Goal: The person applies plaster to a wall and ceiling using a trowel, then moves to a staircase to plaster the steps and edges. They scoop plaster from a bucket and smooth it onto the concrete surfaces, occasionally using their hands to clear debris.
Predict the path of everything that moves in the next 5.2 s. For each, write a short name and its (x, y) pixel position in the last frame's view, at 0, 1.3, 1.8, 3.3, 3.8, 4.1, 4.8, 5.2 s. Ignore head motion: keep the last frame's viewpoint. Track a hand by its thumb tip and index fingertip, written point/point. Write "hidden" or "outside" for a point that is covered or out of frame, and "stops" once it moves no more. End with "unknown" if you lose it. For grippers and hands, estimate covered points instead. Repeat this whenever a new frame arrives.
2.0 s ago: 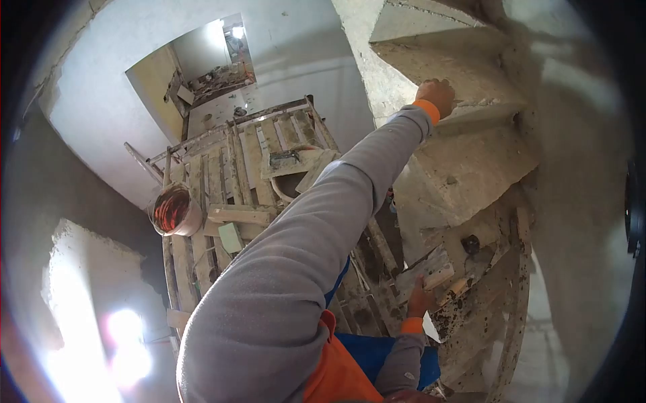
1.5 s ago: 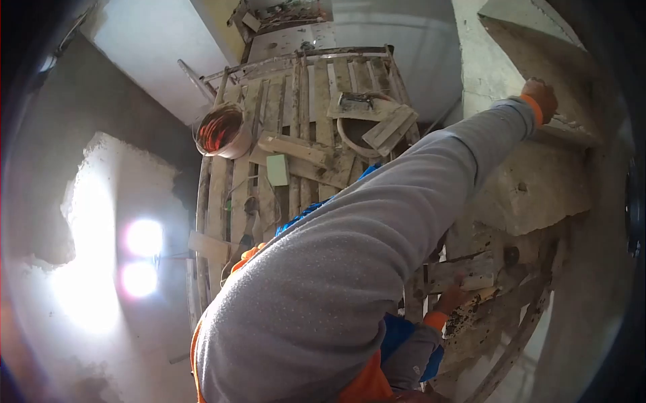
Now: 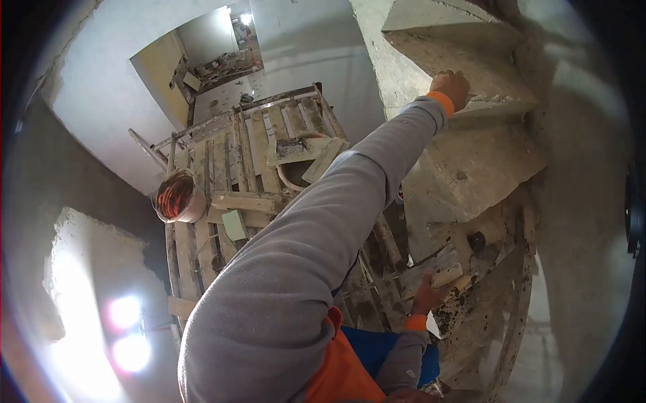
wooden plastering float: (432, 272) (427, 257) (436, 262) (430, 258) (434, 260) (436, 263) (433, 261) (437, 267)
left hand: (464, 97)/(460, 88) (452, 90)/(447, 83) (460, 96)/(456, 80) (465, 94)/(458, 81) (464, 93)/(455, 79) (462, 90)/(453, 78) (467, 94)/(459, 82) (457, 90)/(452, 77)
right hand: (430, 269)/(444, 273) (419, 271)/(420, 268) (433, 280)/(427, 288) (424, 276)/(420, 280) (430, 279)/(427, 285) (433, 283)/(429, 288) (432, 279)/(432, 282) (433, 285)/(430, 289)

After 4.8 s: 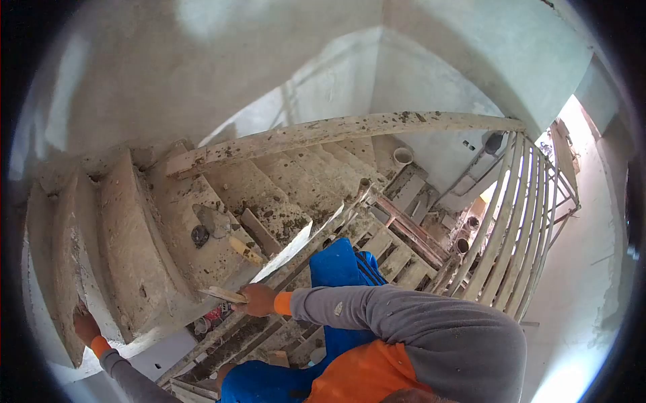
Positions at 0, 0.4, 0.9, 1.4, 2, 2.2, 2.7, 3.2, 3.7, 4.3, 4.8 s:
wooden plastering float: (224, 295) (226, 294) (226, 293) (231, 286) (235, 292) (227, 274) (227, 269) (227, 265) (227, 261) (204, 268) (204, 268)
left hand: (81, 301)/(77, 305) (83, 304)/(77, 306) (84, 304)/(77, 304) (83, 303)/(85, 310) (83, 308)/(82, 306) (80, 306)/(79, 303) (72, 285)/(67, 282) (77, 292)/(75, 290) (83, 313)/(83, 314) (81, 306)/(82, 314) (83, 308)/(79, 310)
right hand: (233, 308)/(239, 297) (236, 309)/(245, 301) (235, 307)/(244, 294) (237, 306)/(237, 295) (235, 295)/(241, 280) (227, 271)/(235, 264) (200, 257)/(207, 244) (206, 244)/(210, 228) (237, 242)/(237, 228) (222, 247)/(230, 228) (220, 249)/(223, 236)

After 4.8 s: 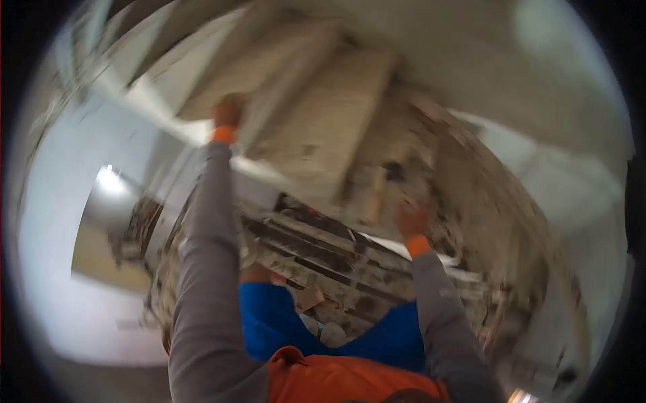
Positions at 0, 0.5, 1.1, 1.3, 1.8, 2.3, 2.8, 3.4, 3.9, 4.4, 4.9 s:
left hand: (244, 101)/(237, 97) (247, 96)/(235, 92) (238, 97)/(232, 90) (239, 98)/(232, 93) (233, 100)/(228, 94) (269, 158)/(268, 145) (369, 290)/(380, 251) (347, 235)/(353, 218) (316, 228)/(355, 225) (320, 231)/(359, 234) (311, 224)/(352, 226)
right hand: (400, 202)/(412, 197) (392, 207)/(397, 204) (398, 217)/(405, 205) (381, 218)/(388, 213) (375, 222)/(384, 213) (361, 224)/(376, 211) (398, 214)/(359, 210) (353, 234)/(351, 217) (330, 247)/(346, 221) (323, 259)/(344, 227) (319, 264)/(335, 230)

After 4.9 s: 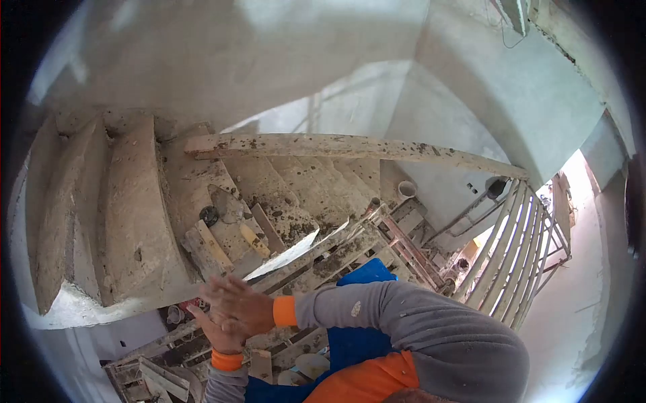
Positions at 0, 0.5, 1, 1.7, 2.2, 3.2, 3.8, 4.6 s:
left hand: (187, 308)/(214, 280) (188, 369)/(198, 282) outside/(136, 365) unknown
right hand: (225, 329)/(207, 295) (237, 272)/(228, 260) (231, 268)/(233, 260) (200, 299)/(193, 270) (144, 285)/(132, 259) (144, 289)/(116, 255) (149, 277)/(127, 250) (145, 283)/(122, 258)

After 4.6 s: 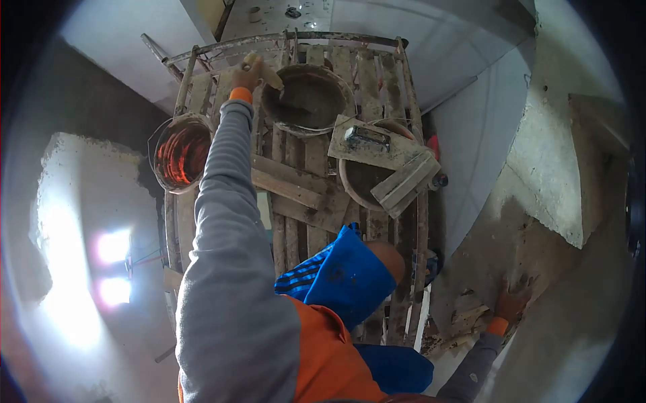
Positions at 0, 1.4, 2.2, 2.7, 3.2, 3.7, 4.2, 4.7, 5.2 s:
trowel with long pale wooden handle: (271, 79) (236, 84) (299, 146) (154, 153) (167, 200) (168, 199) (159, 187) (178, 193) (178, 193)
left hand: (259, 58)/(253, 64) (204, 85)/(204, 73) (324, 177)/(314, 146) (160, 153)/(146, 147) (175, 186)/(169, 185) (180, 191)/(170, 186) (170, 183)/(146, 179) (322, 142)/(323, 122) (280, 78)/(282, 79)

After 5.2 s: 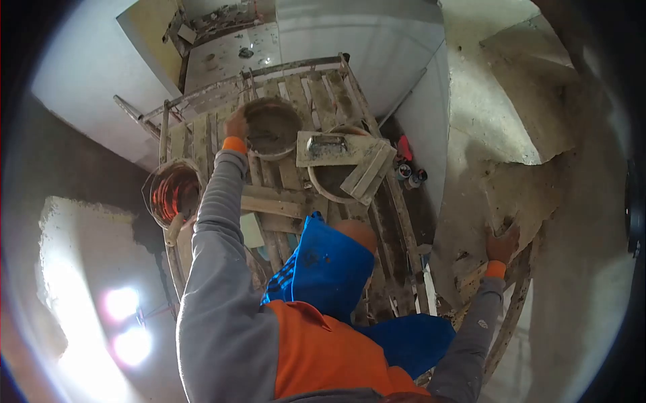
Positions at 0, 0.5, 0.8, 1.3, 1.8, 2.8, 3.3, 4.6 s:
white bucket of plaster: (271, 128) (257, 145) (239, 135) (336, 160) (513, 344) (504, 337) (501, 311) (504, 303)
pointed trowel with yellowish handle: hidden hidden hidden (504, 321) (491, 312) (491, 352) (521, 354) (508, 318)
left hand: (244, 113)/(246, 114) (230, 100)/(234, 110) (205, 93)/(209, 88) outside (611, 302)/(588, 314) (531, 325)/(524, 318) (516, 285)/(519, 267) (484, 262)/(497, 226)
right hand: (487, 227)/(516, 221) (487, 226)/(517, 218) (486, 225)/(510, 217) (499, 261)/(524, 260) (470, 308)/(482, 308) (492, 339)/(482, 336) (500, 347)/(498, 347) (492, 326)/(498, 322)

